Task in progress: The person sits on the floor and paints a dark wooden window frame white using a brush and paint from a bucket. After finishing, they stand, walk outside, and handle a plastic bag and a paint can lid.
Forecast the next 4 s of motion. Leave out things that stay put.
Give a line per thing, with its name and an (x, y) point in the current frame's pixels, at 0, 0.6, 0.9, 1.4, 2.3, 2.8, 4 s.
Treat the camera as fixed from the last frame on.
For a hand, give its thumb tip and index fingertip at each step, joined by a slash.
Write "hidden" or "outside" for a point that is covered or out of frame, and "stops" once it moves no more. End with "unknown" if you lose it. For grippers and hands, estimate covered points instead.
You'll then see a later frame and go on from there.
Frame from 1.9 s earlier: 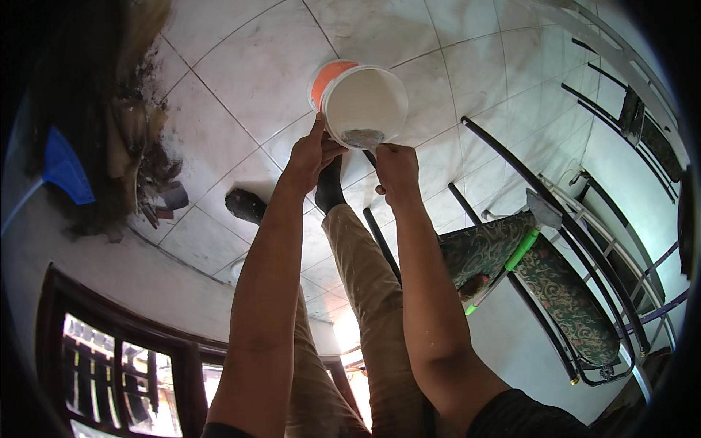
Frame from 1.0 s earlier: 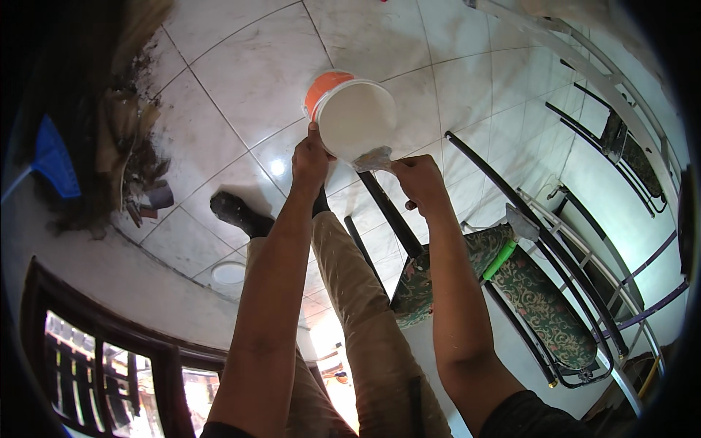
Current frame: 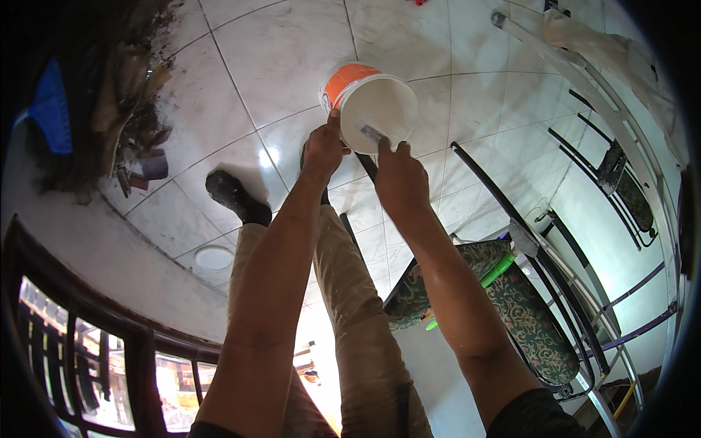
white and orange paint bucket: (371, 107) (371, 109) (370, 107) (371, 108) (371, 108) (370, 107) (156, 259)
paint brush with red-tipped handle: (384, 143) (389, 169) (398, 171) (391, 157) (400, 147) (387, 187) (160, 333)
left hand: (334, 109)/(347, 133) (332, 110)/(344, 141) (336, 110)/(342, 137) (336, 109)/(342, 136) (336, 108)/(344, 136) (335, 109)/(335, 130) (169, 293)/(162, 281)
right hand: (384, 160)/(390, 151) (393, 187)/(393, 170) (410, 189)/(405, 172) (406, 178)/(394, 151) (403, 156)/(396, 150) (399, 192)/(390, 195) (175, 348)/(158, 332)

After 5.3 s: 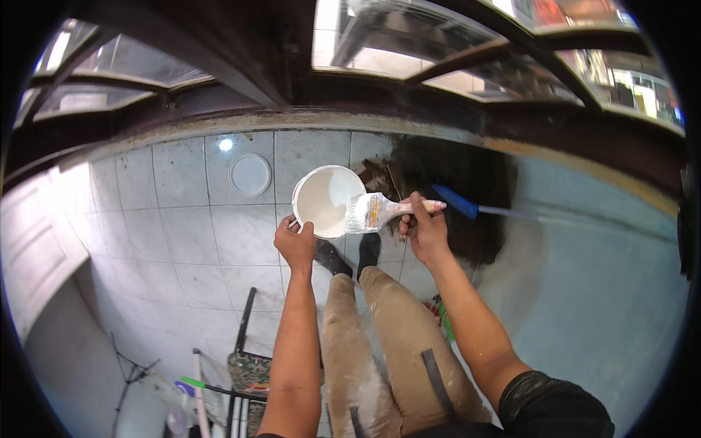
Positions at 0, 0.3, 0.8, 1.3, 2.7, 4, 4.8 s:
white and orange paint bucket: (329, 201) (313, 180) (305, 167) (315, 167) (330, 176) stops
paint brush with red-tipped handle: (392, 209) (352, 181) (325, 155) (338, 165) (355, 185) (360, 182) (454, 149)
left hand: (305, 224)/(297, 215) (293, 203)/(287, 196) (287, 183)/(281, 175) (297, 187)/(290, 180) (288, 182)/(293, 178) (302, 184)/(297, 179) (296, 188)/(293, 183)
right hand: (416, 194)/(404, 204) (357, 176)/(355, 176) (327, 150)/(327, 152) (340, 160)/(340, 163) (355, 186)/(356, 184) (367, 177)/(365, 178) (471, 149)/(468, 155)

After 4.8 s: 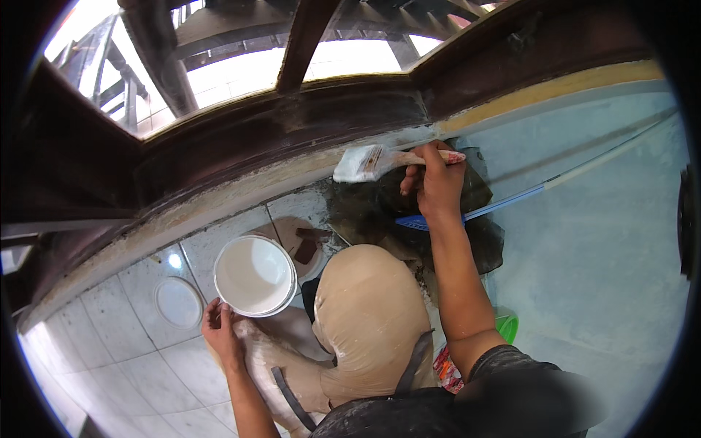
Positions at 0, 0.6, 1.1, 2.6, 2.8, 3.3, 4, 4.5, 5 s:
paint brush with red-tipped handle: (395, 160) (405, 153) (412, 150) (451, 156) (455, 155) (450, 150) (447, 152) (404, 170) (369, 168)
right hand: (420, 146)/(420, 156) (418, 146)/(415, 156) (434, 140)/(431, 149) (474, 155)/(470, 160) (474, 154)/(469, 157) (468, 150)/(463, 154) (465, 152)/(459, 155) (416, 167)/(412, 173) (386, 153)/(383, 163)

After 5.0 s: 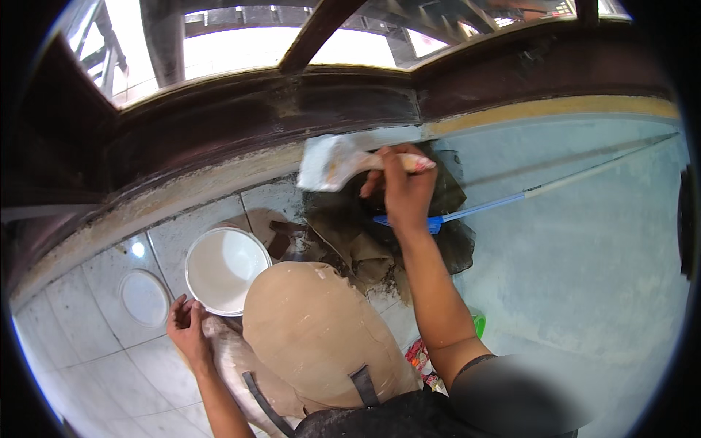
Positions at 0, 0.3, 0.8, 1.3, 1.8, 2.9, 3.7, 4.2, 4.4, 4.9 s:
paint brush with red-tipped handle: (363, 163) (427, 146) (330, 169) (335, 168) (365, 164) (403, 159) (283, 199) (318, 176) (231, 206) (298, 173)
right hand: (382, 149)/(378, 158) (434, 133)/(434, 146) (333, 160)/(339, 166) (329, 166)/(338, 163) (378, 148)/(379, 159) (405, 152)/(411, 155) (302, 224)/(290, 197) (325, 193)/(314, 169) (236, 229)/(230, 210) (298, 165)/(298, 165)

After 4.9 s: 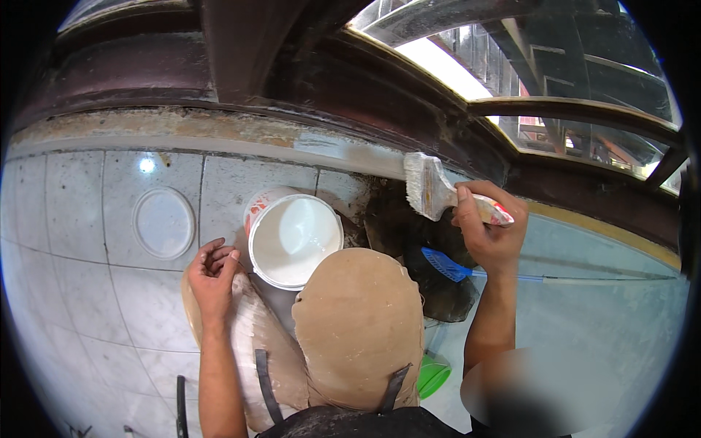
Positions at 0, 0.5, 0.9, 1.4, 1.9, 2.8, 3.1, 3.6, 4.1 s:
white and orange paint bucket: (292, 239) (292, 239) (294, 238) (272, 237) (269, 234) (270, 234) (269, 236) (267, 235) (258, 232)
paint brush with red-tipped handle: (453, 196) (389, 176) (340, 183) (355, 181) (290, 195) (226, 170) (228, 177) (404, 197) (429, 207)
left hand: (234, 254)/(223, 240) (244, 258)/(230, 239) (260, 259)/(251, 240) (232, 249)/(225, 234) (230, 251)/(223, 236) (234, 246)/(226, 232) (232, 247)/(223, 233) (228, 247)/(220, 235) (214, 244)/(208, 234)
right hand: (460, 191)/(455, 189) (402, 172)/(397, 168) (341, 194)/(340, 179) (357, 200)/(356, 180) (302, 221)/(292, 192) (235, 203)/(234, 180) (240, 212)/(237, 189) (412, 228)/(404, 208) (431, 233)/(431, 215)

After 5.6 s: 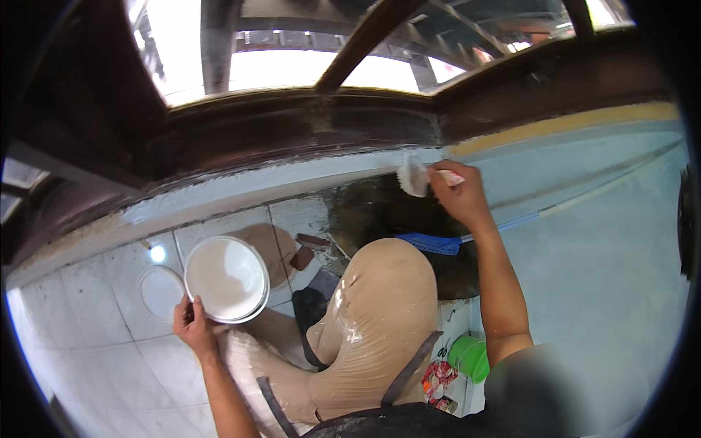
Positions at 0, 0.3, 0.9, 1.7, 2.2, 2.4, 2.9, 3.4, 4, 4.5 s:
paint brush with red-tipped handle: (427, 176) (361, 183) (73, 240) (100, 253) (114, 269) (125, 255) (82, 248) (62, 259) (27, 281) (36, 267)
right hand: (431, 172)/(434, 176) (355, 177)/(365, 182) (63, 243)/(82, 248) (106, 262)/(106, 261) (132, 300)/(126, 289) (145, 284)/(138, 277) (85, 260)/(87, 251) (64, 271)/(70, 261) (30, 289)/(34, 278) (38, 275)/(41, 264)

